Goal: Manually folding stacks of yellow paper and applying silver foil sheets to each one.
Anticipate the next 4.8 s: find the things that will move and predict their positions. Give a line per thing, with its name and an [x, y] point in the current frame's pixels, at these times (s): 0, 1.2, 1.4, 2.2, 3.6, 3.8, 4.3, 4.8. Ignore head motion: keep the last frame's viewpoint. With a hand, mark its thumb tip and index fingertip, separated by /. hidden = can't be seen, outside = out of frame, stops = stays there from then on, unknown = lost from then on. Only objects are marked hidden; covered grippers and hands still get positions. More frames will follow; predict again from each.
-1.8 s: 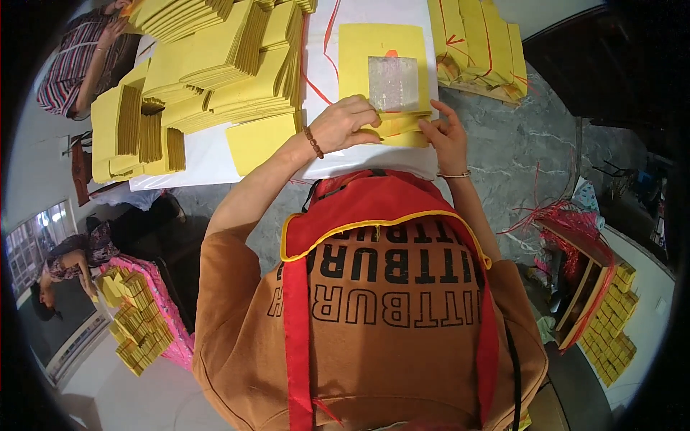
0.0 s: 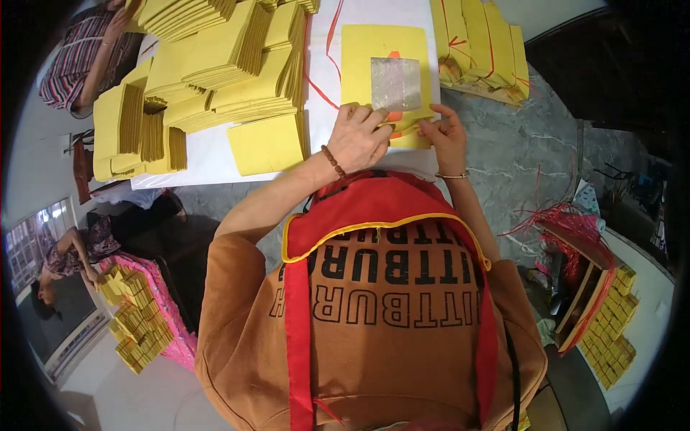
batch of yellow foil paper sheets: [386, 78] [386, 76] [387, 75] [386, 117] [388, 93] stops
left hand: [384, 139]/[388, 127] [358, 127]/[371, 106] [352, 116]/[355, 78] [347, 144]/[360, 131] [356, 107]/[335, 77] [355, 97]/[338, 64] [399, 120]/[403, 92] [387, 109]/[390, 79]
right hand: [421, 122]/[429, 106] [415, 121]/[415, 110] [414, 121]/[415, 109] [416, 146]/[412, 135] [417, 114]/[422, 98] [417, 112]/[423, 98] [414, 116]/[424, 98] [380, 163]/[384, 128]

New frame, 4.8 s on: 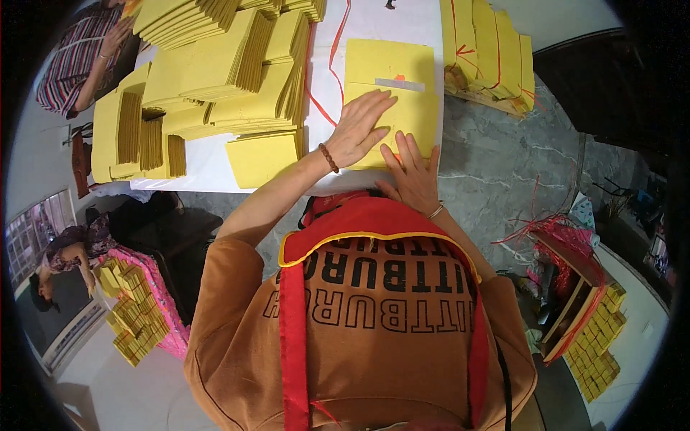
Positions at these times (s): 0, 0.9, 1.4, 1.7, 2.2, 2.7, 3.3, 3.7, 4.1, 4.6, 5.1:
batch of yellow foil paper sheets: [392, 123] [389, 137] [259, 168] [271, 161] [262, 169] stops
batch of yellow foil paper sheets: [390, 64] [390, 64] [390, 64] [390, 64] [390, 64] [390, 102] [387, 95] stops
left hand: [388, 133]/[393, 101] [392, 139]/[404, 112] [270, 175]/[273, 153] [277, 179]/[284, 149] [358, 161]/[367, 138] [368, 162]/[389, 145] [366, 133]/[370, 124] [362, 138]/[375, 124] [367, 147]/[382, 132] [364, 151]/[380, 132] [374, 156]/[382, 132]
right hand: [378, 182]/[383, 149] [460, 142]/[474, 119] [453, 131]/[455, 116] [448, 136]/[448, 123] [433, 141]/[436, 126] [408, 167]/[419, 135] [427, 158]/[441, 136] [420, 158]/[435, 132] [421, 150]/[428, 129] [429, 148]/[427, 135] [425, 152]/[428, 138]

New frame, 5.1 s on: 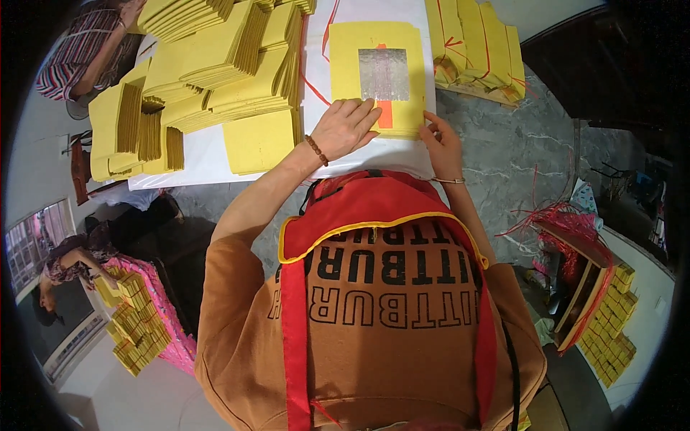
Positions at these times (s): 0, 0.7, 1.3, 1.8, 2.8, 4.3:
left hand: [371, 134]/[377, 109] [372, 130]/[383, 110] [359, 106]/[376, 90] [364, 121]/[380, 104] [367, 139]/[392, 110] [367, 128]/[382, 108]
right hand: [422, 128]/[423, 116] [410, 135]/[425, 112] [412, 132]/[425, 111] [414, 102]/[417, 86] [431, 113]/[430, 101] [430, 109]/[427, 100]

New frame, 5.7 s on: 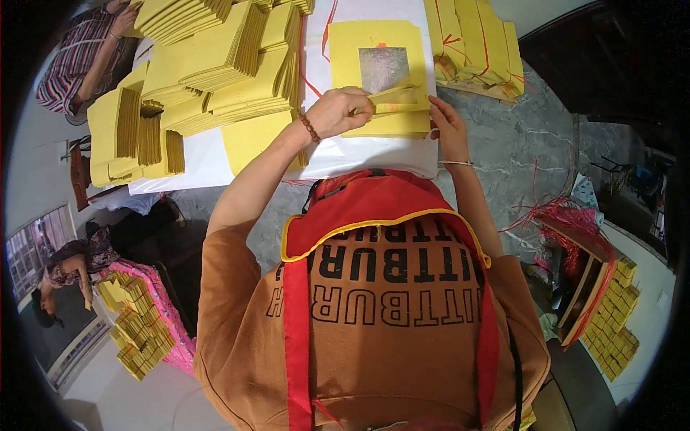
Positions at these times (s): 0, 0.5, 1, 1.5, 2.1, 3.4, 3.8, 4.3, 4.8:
batch of yellow foil paper sheets: [376, 69] [376, 68] [377, 69] [378, 68] [377, 67] [391, 59] [392, 54] [394, 50] [388, 55]
left hand: [364, 117]/[362, 116] [364, 117]/[364, 116] [361, 115]/[359, 115] [364, 116]/[360, 112] [369, 122]/[384, 102] [340, 56]/[325, 25] [344, 54]/[315, 14] [335, 54]/[332, 36] [329, 54]/[327, 34]
right hand: [431, 107]/[427, 98] [432, 106]/[426, 97] [432, 106]/[425, 99] [424, 108]/[438, 85] [417, 89]/[432, 72] [450, 65]/[468, 37] [432, 61]/[450, 33] [441, 59]/[449, 43] [444, 56]/[442, 48]

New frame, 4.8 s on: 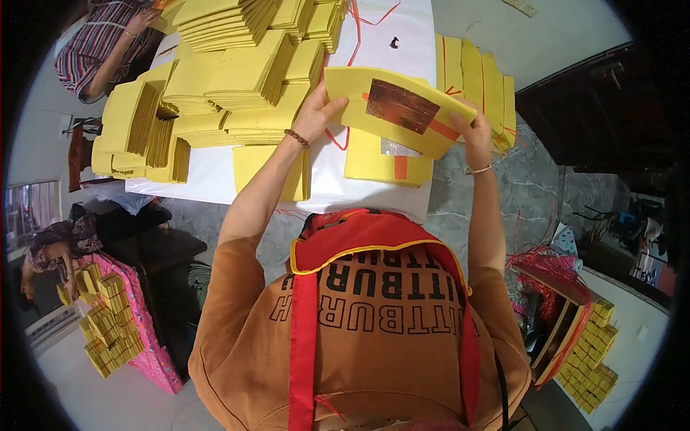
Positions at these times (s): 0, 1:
batch of yellow foil paper sheets: [399, 108] [399, 122]
left hand: [346, 99]/[347, 79] [354, 138]/[380, 128]
right hand: [448, 115]/[447, 107] [422, 135]/[419, 133]

